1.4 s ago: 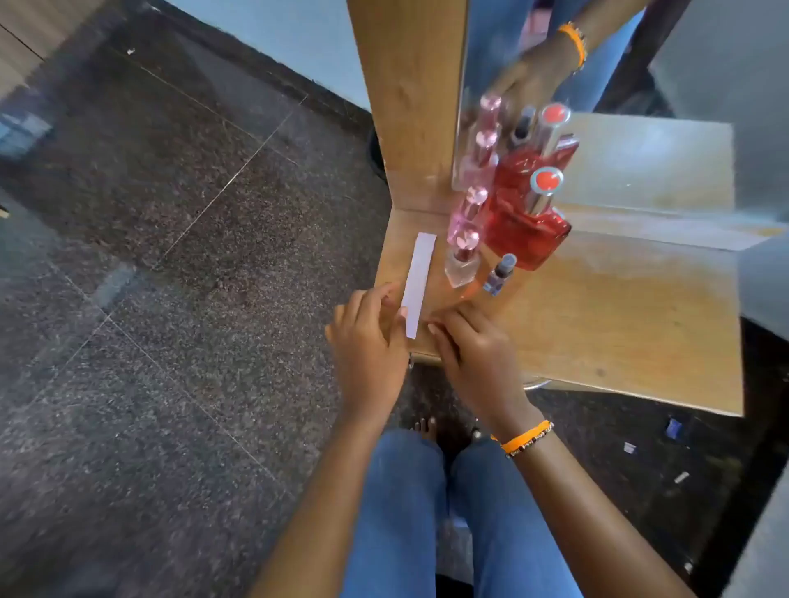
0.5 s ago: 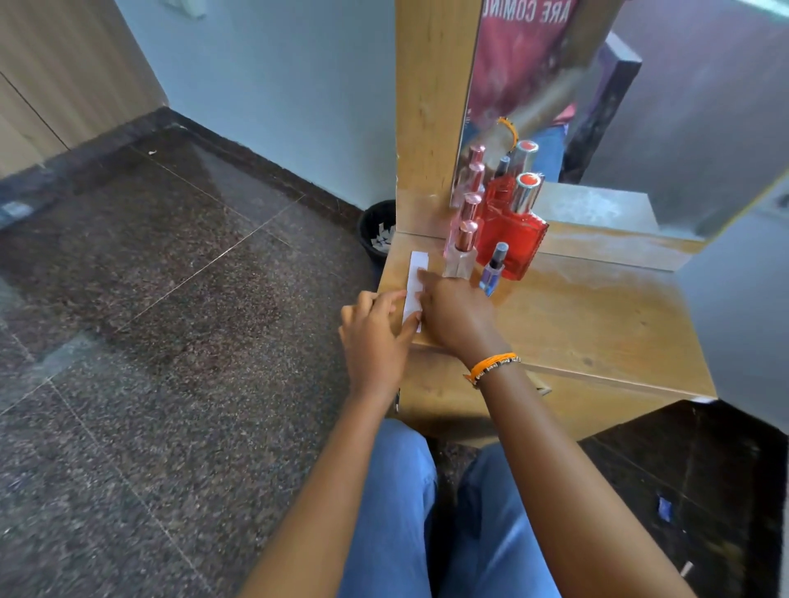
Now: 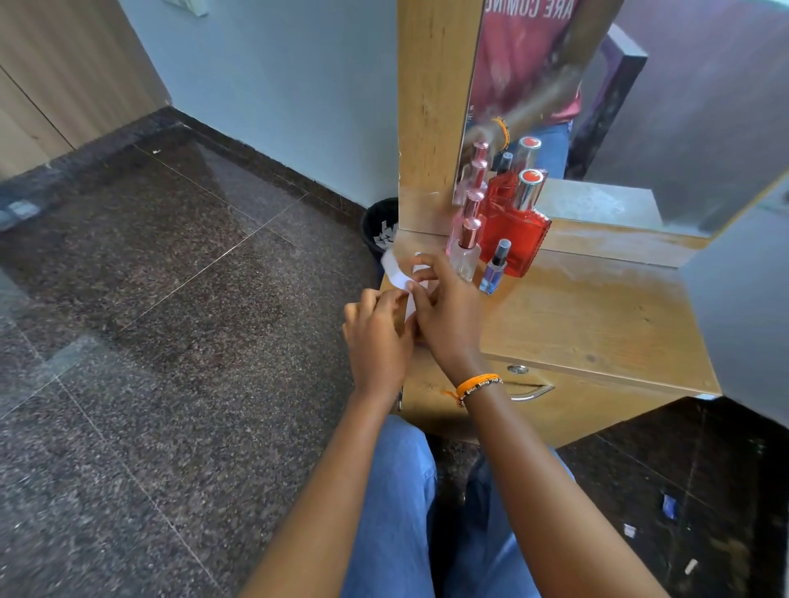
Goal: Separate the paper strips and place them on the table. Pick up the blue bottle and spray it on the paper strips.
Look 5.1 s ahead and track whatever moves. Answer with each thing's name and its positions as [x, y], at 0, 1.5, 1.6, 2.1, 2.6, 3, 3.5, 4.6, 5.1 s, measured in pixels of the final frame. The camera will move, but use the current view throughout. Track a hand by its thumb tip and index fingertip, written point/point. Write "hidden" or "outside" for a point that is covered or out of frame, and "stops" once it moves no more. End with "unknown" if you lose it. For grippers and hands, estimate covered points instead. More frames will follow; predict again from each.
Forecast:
white paper strip: [399, 279] hidden hidden [568, 329] [568, 329] [568, 329] [568, 329] [571, 313] [573, 320]
small blue spray bottle: [494, 269] [500, 273] [505, 284] [530, 313] [545, 327] [528, 323] [558, 322] [633, 317] [616, 319]
small clear plastic cap: [503, 249] [510, 254] [519, 262] [549, 292] [566, 287] [598, 318] hidden [599, 328] [599, 328]
left hand: [410, 313]/[406, 294] [467, 314]/[478, 282] [487, 314]/[491, 270] [544, 315]/[553, 293] [545, 294]/[574, 316] [533, 304]/[562, 306] [557, 304]/[581, 291] [526, 307]/[535, 285] [536, 315]/[548, 299]
right hand: [412, 281]/[413, 260] [495, 286]/[501, 276] [493, 297]/[505, 290] [542, 278]/[548, 277] [559, 272]/[556, 278] [598, 319]/[585, 310] [576, 326]/[586, 293] [625, 327]/[649, 289] [611, 327]/[617, 299]

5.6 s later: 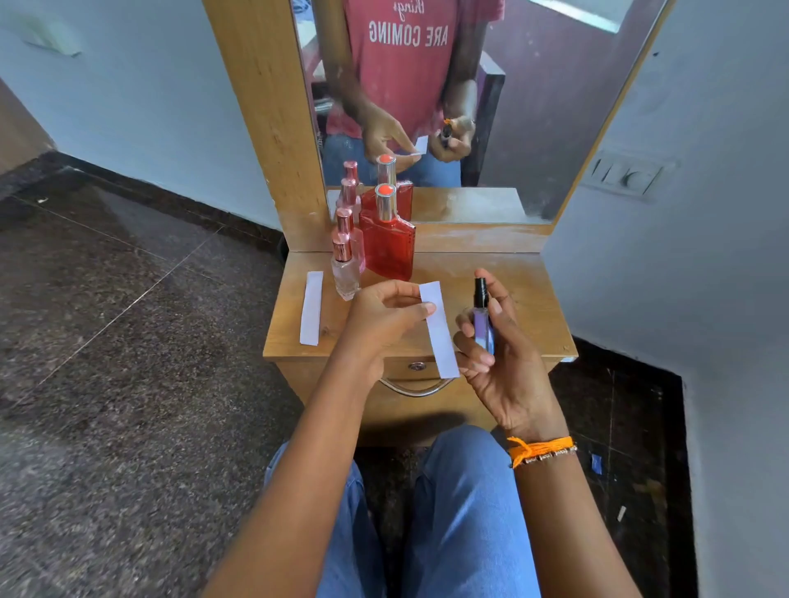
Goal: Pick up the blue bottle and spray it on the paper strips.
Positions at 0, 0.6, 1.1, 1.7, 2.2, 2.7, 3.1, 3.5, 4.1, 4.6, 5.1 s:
white paper strip: [439, 329] [423, 339] [430, 345] [430, 343] [431, 314] [432, 305] stops
small blue spray bottle: [482, 319] [484, 319] [459, 317] [466, 315] [483, 320] [482, 317] [501, 323] [496, 334] [480, 339] [472, 306] [438, 257]
small clear plastic cap: [472, 315] [472, 315] [472, 315] [472, 315] [472, 315] [472, 315] [472, 315] [480, 296] [470, 313] [472, 275] [446, 239]
left hand: [434, 304]/[430, 290] [432, 304]/[433, 294] [442, 315]/[443, 305] [440, 315]/[439, 305] [428, 293]/[434, 293] [432, 310]/[428, 287] [479, 313]/[471, 288] [487, 290]/[491, 289] [476, 298]/[476, 303] [426, 314]/[441, 301] [423, 330]/[439, 313]
right hand: [484, 304]/[471, 273] [460, 318]/[468, 284] [442, 317]/[435, 282] [450, 319]/[443, 282] [474, 329]/[464, 289] [469, 325]/[468, 285] [499, 333]/[516, 311] [488, 336]/[513, 304] [459, 332]/[463, 300] [468, 298]/[482, 253] [443, 265]/[460, 232]

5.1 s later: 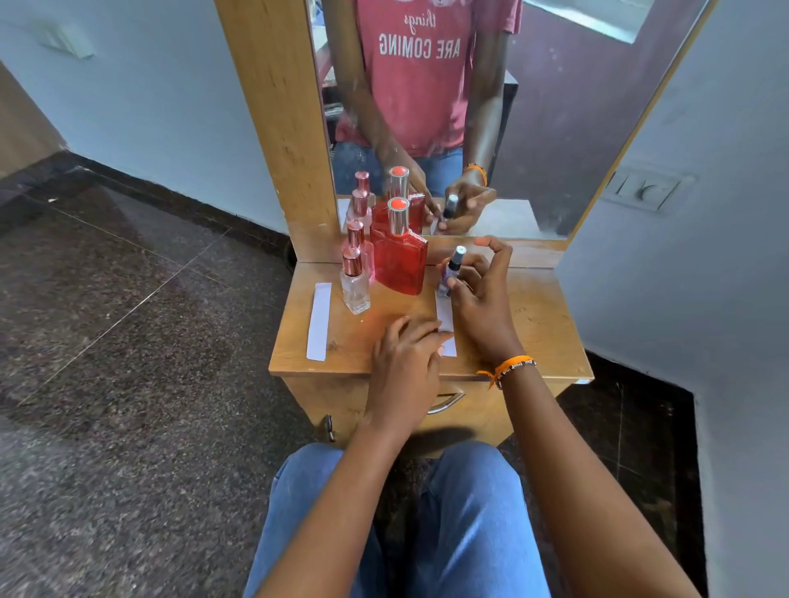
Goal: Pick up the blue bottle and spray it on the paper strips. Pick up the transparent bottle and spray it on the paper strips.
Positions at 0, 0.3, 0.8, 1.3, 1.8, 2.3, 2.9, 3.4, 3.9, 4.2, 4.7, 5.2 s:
white paper strip: [319, 321] [319, 321] [319, 321] [319, 321] [315, 313] [306, 316] [318, 323] [333, 350] [392, 346] [387, 358] stops
transparent glass perfume bottle: [355, 289] [355, 289] [355, 289] [355, 289] [355, 289] [355, 289] [355, 289] [355, 283] [435, 308] [429, 323] [409, 332] [392, 335]
metallic pink cap: [353, 261] [353, 261] [353, 261] [353, 261] [353, 261] [353, 261] [353, 261] [353, 261] [450, 285] [444, 295] [416, 310] [436, 316]
left hand: [433, 347]/[449, 330] [432, 347]/[449, 330] [338, 342]/[352, 323] [303, 360]/[315, 328] [306, 353]/[313, 327] [305, 354]/[314, 322] [322, 327]/[316, 314] [343, 336]/[344, 332] [389, 341]/[402, 319] [379, 331]/[394, 309] [415, 326]/[424, 316] [398, 323]/[406, 310]
right hand: [454, 281]/[473, 247] [448, 285]/[466, 247] [392, 308]/[385, 308] [331, 314]/[331, 292] [312, 321]/[306, 302] [322, 316]/[310, 289] [342, 310]/[357, 293] [346, 290]/[359, 271] [426, 312]/[437, 294] [425, 330]/[442, 297] [424, 311]/[425, 291] [442, 325]/[429, 310]

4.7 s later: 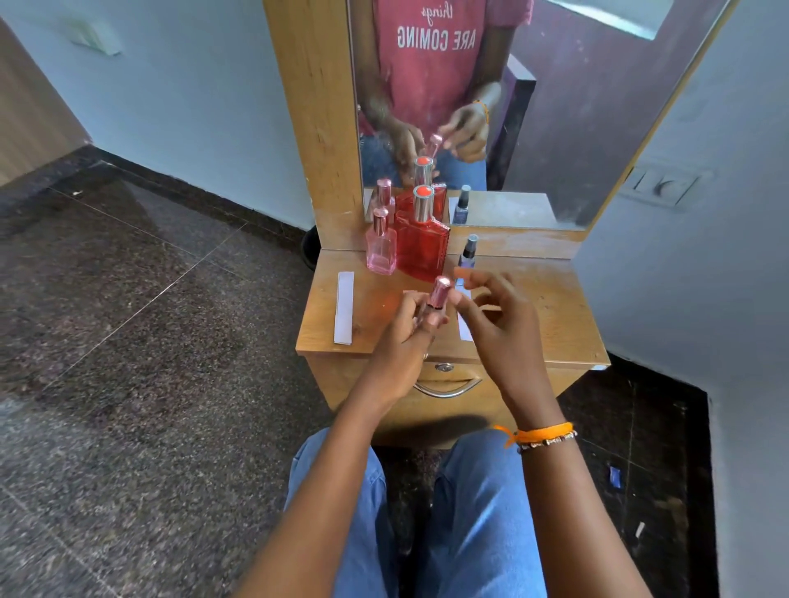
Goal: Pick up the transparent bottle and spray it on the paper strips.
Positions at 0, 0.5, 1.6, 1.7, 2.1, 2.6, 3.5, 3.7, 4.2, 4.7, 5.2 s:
white paper strip: [413, 336] [413, 336] [413, 326] [412, 328] [399, 324] [427, 342] [426, 347] [418, 347] [448, 343] [484, 329] [488, 324]
transparent glass perfume bottle: [432, 314] [416, 317] [456, 320] [459, 319] [468, 325] [457, 317] [469, 315] [490, 314] [530, 313] [572, 318] [557, 323]
metallic pink cap: [440, 292] [458, 300] [440, 321] [440, 321] [440, 321] [440, 321] [440, 321] [440, 321] [500, 307] [538, 307] [524, 312]
left hand: [439, 308]/[447, 300] [423, 305]/[430, 293] [411, 308]/[405, 287] [411, 308]/[407, 289] [404, 307]/[395, 287] [433, 327]/[434, 299] [431, 331]/[430, 303] [424, 332]/[421, 304] [452, 327]/[448, 302] [488, 311]/[478, 287] [483, 328]/[481, 304]
right hand: [448, 293]/[449, 274] [463, 310]/[451, 295] [446, 322]/[457, 293] [451, 317]/[461, 289] [451, 323]/[460, 290] [438, 331]/[434, 275] [445, 318]/[456, 267] [466, 319]/[489, 273] [489, 309]/[531, 278] [524, 311]/[578, 279] [509, 317]/[561, 287]

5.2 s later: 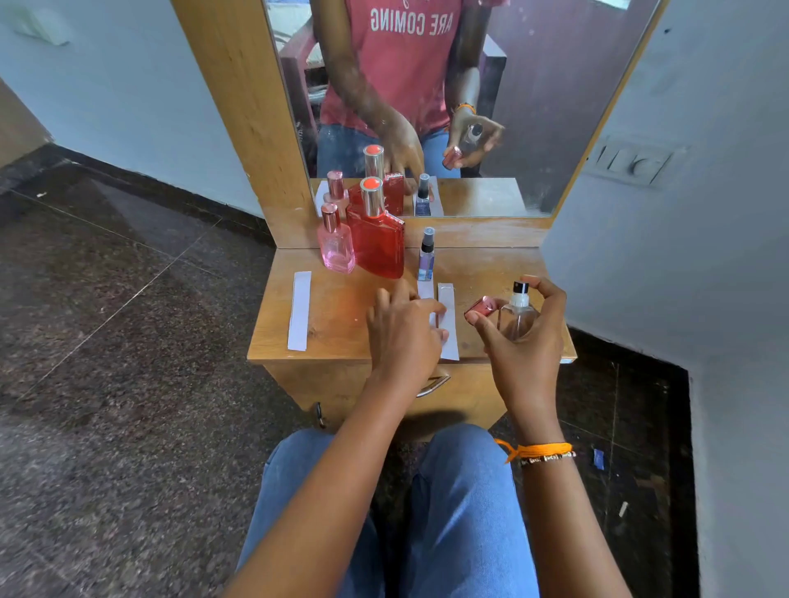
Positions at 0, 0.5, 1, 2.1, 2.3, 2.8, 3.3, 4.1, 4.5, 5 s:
white paper strip: [300, 311] [300, 311] [300, 311] [300, 311] [300, 311] [300, 311] [300, 311] [300, 311] [288, 300] [323, 311]
transparent glass perfume bottle: [517, 318] [515, 320] [483, 332] [462, 350] [478, 339] [464, 249] [449, 257] stops
metallic pink cap: [482, 308] [479, 311] [446, 329] [463, 322] [489, 296] [477, 219] [456, 232] stops
left hand: [445, 325]/[442, 299] [446, 302]/[451, 283] [448, 312]/[453, 311] [422, 298]/[442, 309] [417, 312]/[439, 318] [437, 333]/[455, 317] [435, 330]/[453, 313] [295, 361]/[299, 302] [297, 357]/[298, 303] [314, 328]/[316, 294]
right hand: [469, 313]/[521, 280] [469, 315]/[518, 283] [432, 342]/[485, 285] [428, 336]/[455, 307] [476, 324]/[488, 281] [466, 254]/[480, 207] [450, 265]/[462, 205] [313, 291]/[308, 270] [310, 302]/[293, 284] [351, 283]/[356, 277]

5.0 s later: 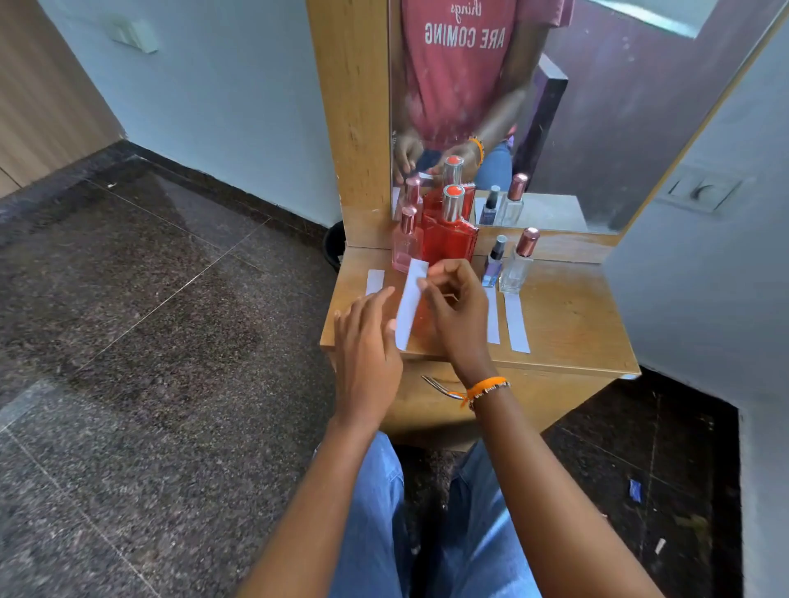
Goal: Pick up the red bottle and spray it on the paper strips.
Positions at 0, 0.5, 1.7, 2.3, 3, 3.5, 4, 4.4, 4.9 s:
white paper strip: [409, 303] [442, 304] [442, 304] [442, 304] [442, 304] [442, 304] [440, 312] [439, 317] [438, 322]
large red perfume bottle: [449, 242] [449, 242] [463, 313] [475, 343] [481, 361] [446, 359] [430, 340] [468, 344] [500, 346]
silver cap with red top: [452, 202] [452, 202] [482, 247] [512, 295] [514, 307] [486, 308] [477, 325] hidden hidden
left hand: [388, 322]/[392, 290] [423, 343]/[442, 324] [465, 289]/[461, 263] [492, 330]/[489, 305] [490, 345]/[492, 324] [447, 350]/[451, 323] [434, 320]/[435, 302] [450, 299]/[467, 293] [433, 308]/[431, 284]
right hand: [424, 282]/[431, 277] [453, 290]/[456, 274] [464, 283]/[473, 266] [512, 220]/[530, 247] [514, 220]/[526, 255] [487, 308]/[490, 288] [485, 311]/[499, 292] [460, 349]/[471, 313] [496, 349]/[505, 315]

